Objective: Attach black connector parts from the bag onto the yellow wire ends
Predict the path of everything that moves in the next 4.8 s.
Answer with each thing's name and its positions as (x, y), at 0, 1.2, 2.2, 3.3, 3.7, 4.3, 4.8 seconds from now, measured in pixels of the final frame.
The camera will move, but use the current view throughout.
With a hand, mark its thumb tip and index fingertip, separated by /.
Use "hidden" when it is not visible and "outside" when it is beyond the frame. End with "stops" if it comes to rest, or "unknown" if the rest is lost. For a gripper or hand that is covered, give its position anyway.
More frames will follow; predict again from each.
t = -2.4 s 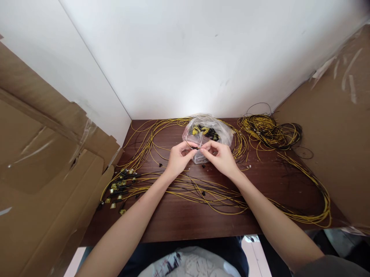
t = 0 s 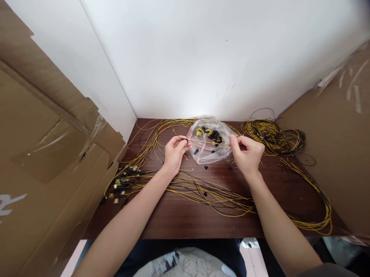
yellow and black wire pair: (209, 143) (202, 151) (203, 150) (204, 150) stops
small black connector sleeve: (186, 139) (194, 145) stops
left hand: (188, 141)/(186, 139) (198, 148)/(195, 146) (199, 148)/(196, 146) (200, 149)/(199, 147) stops
right hand: (231, 138)/(231, 149) (205, 156)/(202, 153) (208, 154)/(205, 154) (207, 154)/(205, 155) (205, 155)/(203, 151) (213, 156)/(211, 154) (207, 155)/(208, 154)

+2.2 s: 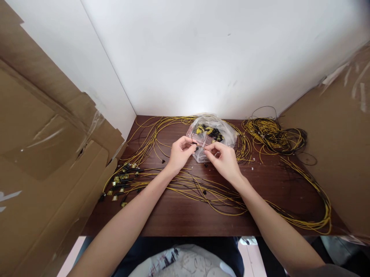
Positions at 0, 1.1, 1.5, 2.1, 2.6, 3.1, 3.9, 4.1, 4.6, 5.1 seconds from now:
small black connector sleeve: (194, 143) (196, 145) (195, 144) (197, 144) (197, 144) (197, 145) (198, 147) (199, 147) (200, 149) (202, 148)
left hand: (199, 146)/(196, 144) (200, 147)/(199, 145) (200, 147)/(198, 145) (201, 148)/(200, 145) stops

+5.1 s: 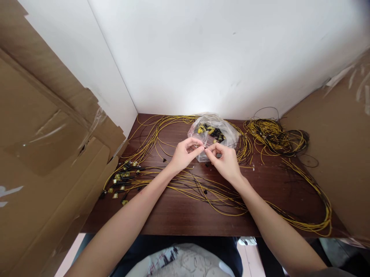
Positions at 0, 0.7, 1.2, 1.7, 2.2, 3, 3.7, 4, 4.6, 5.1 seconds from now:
yellow and black wire pair: (206, 149) (203, 147) (203, 148) (203, 148) (201, 147) (197, 145) stops
left hand: (205, 149)/(203, 147) (203, 146)/(204, 146) (204, 148)/(201, 147) (204, 147)/(201, 147) (203, 145)/(199, 146) (194, 140)/(192, 141) (188, 137)/(185, 139) (188, 136)/(186, 138) stops
right hand: (206, 150)/(207, 155) (206, 152)/(207, 150) (205, 152)/(208, 151) (206, 153)/(208, 152) (206, 153)/(208, 153) (204, 155)/(206, 155) stops

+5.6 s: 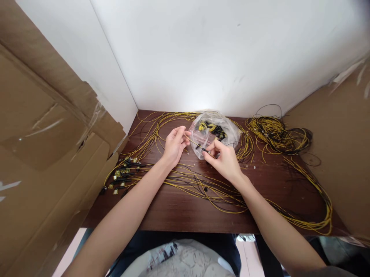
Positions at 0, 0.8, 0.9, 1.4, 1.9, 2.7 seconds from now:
left hand: (186, 128)/(187, 129) (204, 141)/(205, 152) (203, 140)/(206, 149) (206, 144)/(207, 150) (200, 137)/(203, 143) (201, 138)/(199, 143)

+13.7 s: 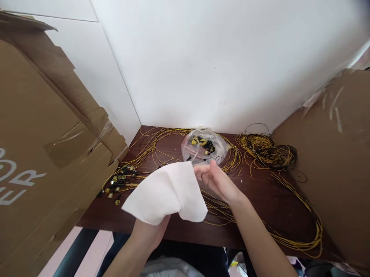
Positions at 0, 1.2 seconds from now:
white paper tissue: (168, 192) (163, 213)
left hand: (172, 186)/(168, 169) (156, 177)/(166, 174)
right hand: (208, 163)/(186, 180) (202, 192)/(198, 200)

